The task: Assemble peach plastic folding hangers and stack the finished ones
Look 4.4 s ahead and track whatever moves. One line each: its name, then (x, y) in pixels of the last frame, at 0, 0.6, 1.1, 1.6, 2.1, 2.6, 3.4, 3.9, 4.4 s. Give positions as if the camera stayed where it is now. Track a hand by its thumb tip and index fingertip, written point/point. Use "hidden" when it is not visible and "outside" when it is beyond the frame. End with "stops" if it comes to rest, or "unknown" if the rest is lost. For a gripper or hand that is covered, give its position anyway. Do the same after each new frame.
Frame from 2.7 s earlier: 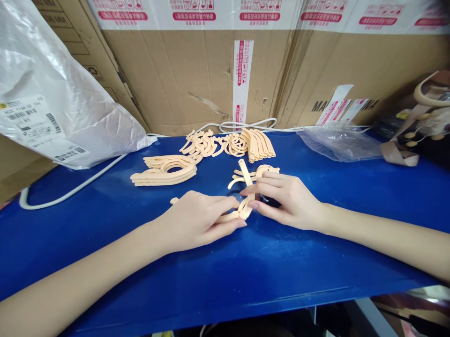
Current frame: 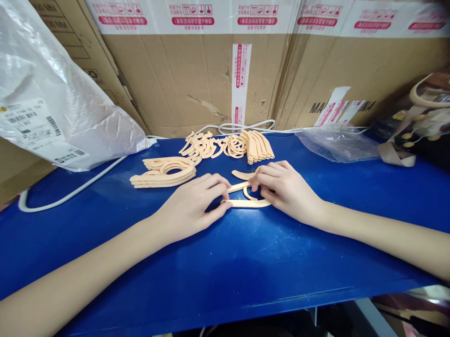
peach folding hanger with hook: (252, 195) (255, 195) (256, 196) (257, 197) (256, 196) (260, 196) (256, 198) (257, 192) (262, 186)
small peach hanger clip piece: (252, 177) (252, 177) (254, 176) (254, 181) (243, 188) (235, 211) (220, 189) (216, 184) (226, 199)
left hand: (229, 203)/(228, 204) (230, 202)/(229, 204) (232, 206)/(229, 209) (232, 207)/(232, 208) (230, 202)/(224, 204) (245, 223)/(235, 215) (227, 194)/(219, 203) (223, 188)/(221, 197) (227, 204)/(223, 215)
right hand: (263, 186)/(255, 193) (263, 174)/(258, 174) (265, 177)/(273, 172) (265, 177)/(273, 178) (260, 193)/(267, 195) (255, 216)/(253, 213) (248, 217)/(252, 215) (247, 218)/(254, 215) (249, 212)/(245, 197)

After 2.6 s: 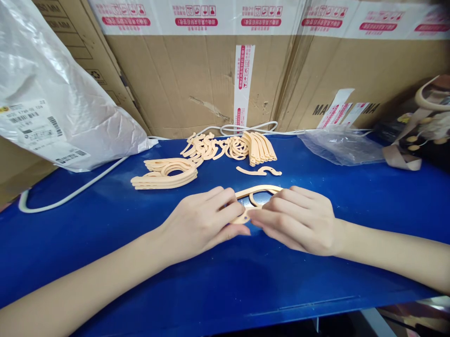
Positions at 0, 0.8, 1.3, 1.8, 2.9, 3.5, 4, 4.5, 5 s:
peach folding hanger with hook: (264, 200) (259, 202) (260, 196) (265, 189) stops
small peach hanger clip piece: (239, 217) (223, 194) (219, 188) (230, 204) (228, 212) stops
left hand: (249, 228)/(237, 219) (230, 197)/(221, 206) (226, 191)/(223, 200) (230, 208)/(225, 219) (242, 218)/(222, 217) (237, 214)/(218, 216) (235, 212)/(217, 213) (240, 219)/(218, 220) (233, 206)/(220, 219)
right hand: (258, 221)/(256, 218) (251, 222)/(255, 220) (250, 223)/(257, 220) (252, 216)/(248, 201) (251, 216)/(262, 215) stops

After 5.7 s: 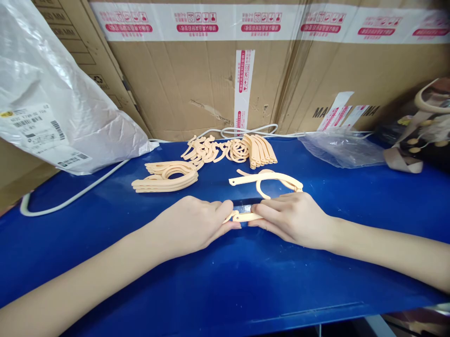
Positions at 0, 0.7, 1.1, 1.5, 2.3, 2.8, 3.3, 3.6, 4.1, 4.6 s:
peach folding hanger with hook: (265, 196) (262, 199) (262, 199) (260, 200) (261, 196) (262, 202) (263, 206) (263, 206) (258, 204) (253, 206)
small peach hanger clip piece: (228, 218) hidden hidden hidden hidden (215, 204) (226, 233) (226, 233) (224, 214) (232, 196)
left hand: (242, 226)/(220, 223) (239, 223)/(219, 220) (239, 222)/(220, 220) (239, 220)/(229, 231) (231, 219)/(217, 225) (225, 214)/(240, 208) (235, 216)/(237, 180) (236, 217)/(234, 197) (231, 226)/(228, 212) (229, 202)/(226, 196)
right hand: (252, 223)/(263, 219) (254, 223)/(264, 226) (254, 224)/(263, 224) (253, 230)/(261, 227) (264, 185)/(259, 190) (271, 186)/(255, 186) (269, 188)/(255, 188) (268, 188)/(256, 188) (266, 192)/(259, 193) (256, 209)/(258, 205)

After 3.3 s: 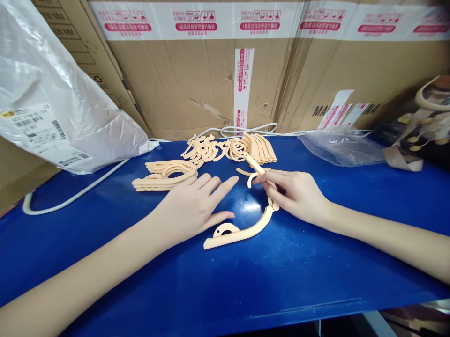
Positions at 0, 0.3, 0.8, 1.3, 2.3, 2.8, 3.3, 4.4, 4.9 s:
peach folding hanger with hook: (262, 204) (262, 204) (257, 202) (252, 204) (236, 209) (223, 201) (218, 200) (213, 196) (213, 196)
small peach hanger clip piece: (225, 231) (225, 231) (224, 212) (231, 195) (232, 187) (228, 183) (228, 182) stops
small peach hanger clip piece: (259, 173) (259, 173) (259, 173) (259, 173) (259, 173) (259, 173) (259, 173) (268, 189) (255, 193)
left hand: (234, 214)/(236, 178) (235, 215)/(233, 195) (230, 223)/(227, 210) (228, 200)/(225, 194) (228, 202)/(225, 193) (221, 191)/(224, 188) (217, 191)/(221, 188) (211, 185)/(215, 189) (212, 186)/(216, 187)
right hand: (268, 186)/(254, 186) (267, 186)/(255, 187) (265, 190)/(258, 191) (255, 207)/(257, 203) (253, 236)/(240, 212) (254, 220)/(248, 206) (253, 204)/(250, 197) (261, 186)/(259, 178) (262, 198)/(250, 194)

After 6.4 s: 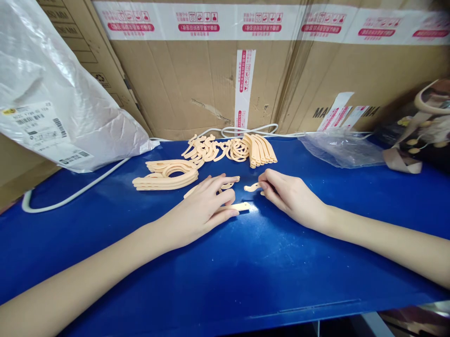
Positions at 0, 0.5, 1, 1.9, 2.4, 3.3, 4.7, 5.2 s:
small peach hanger clip piece: (259, 187) (259, 189) (261, 192) (262, 195) (262, 196) stops
left hand: (238, 211)/(228, 214) (238, 204)/(225, 211) (238, 204)/(240, 206) (238, 206)/(239, 206) (238, 206)/(240, 203) (239, 206)/(237, 206) (240, 207)/(240, 209) (238, 207)/(242, 206)
right hand: (262, 186)/(263, 191) (258, 193)/(255, 193) (256, 198)/(254, 197) (252, 203)/(240, 198) (253, 203)/(240, 193) (250, 202)/(241, 197) (249, 203)/(262, 207) (252, 202)/(262, 200)

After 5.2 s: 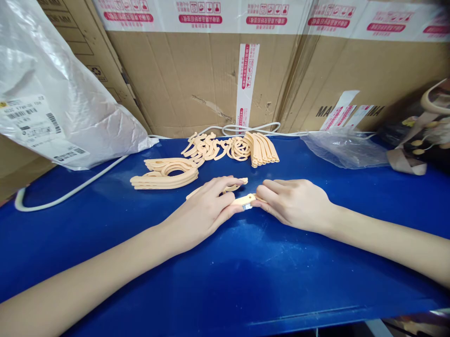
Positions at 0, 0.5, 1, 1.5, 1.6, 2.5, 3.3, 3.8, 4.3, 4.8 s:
peach folding hanger with hook: (224, 194) (225, 196) (226, 198) (226, 198) (226, 198) (225, 204) (225, 206) (228, 204) (229, 204) (233, 205)
small peach hanger clip piece: (235, 186) (235, 189) (236, 191) (236, 190) (236, 188) (224, 176) (224, 176) (233, 179) stops
small peach hanger clip piece: (262, 198) (264, 202) (266, 205) (267, 207) (267, 207) (259, 213) (244, 218) (244, 215) hidden hidden
left hand: (240, 208)/(243, 207) (241, 210)/(236, 215) (243, 214)/(232, 220) (244, 215)/(233, 219) (242, 213)/(231, 217) (226, 194)/(230, 182) (228, 195)/(231, 186) (234, 203)/(238, 192) (233, 205)/(238, 194) (221, 196)/(240, 196)
right hand: (254, 203)/(264, 201) (254, 206)/(266, 203) (254, 209)/(268, 206) (254, 210)/(268, 208) (254, 209)/(269, 209) (270, 221)/(255, 221) (260, 238)/(247, 227) (262, 223)/(244, 222) (261, 217)/(246, 218) (268, 204)/(255, 207)

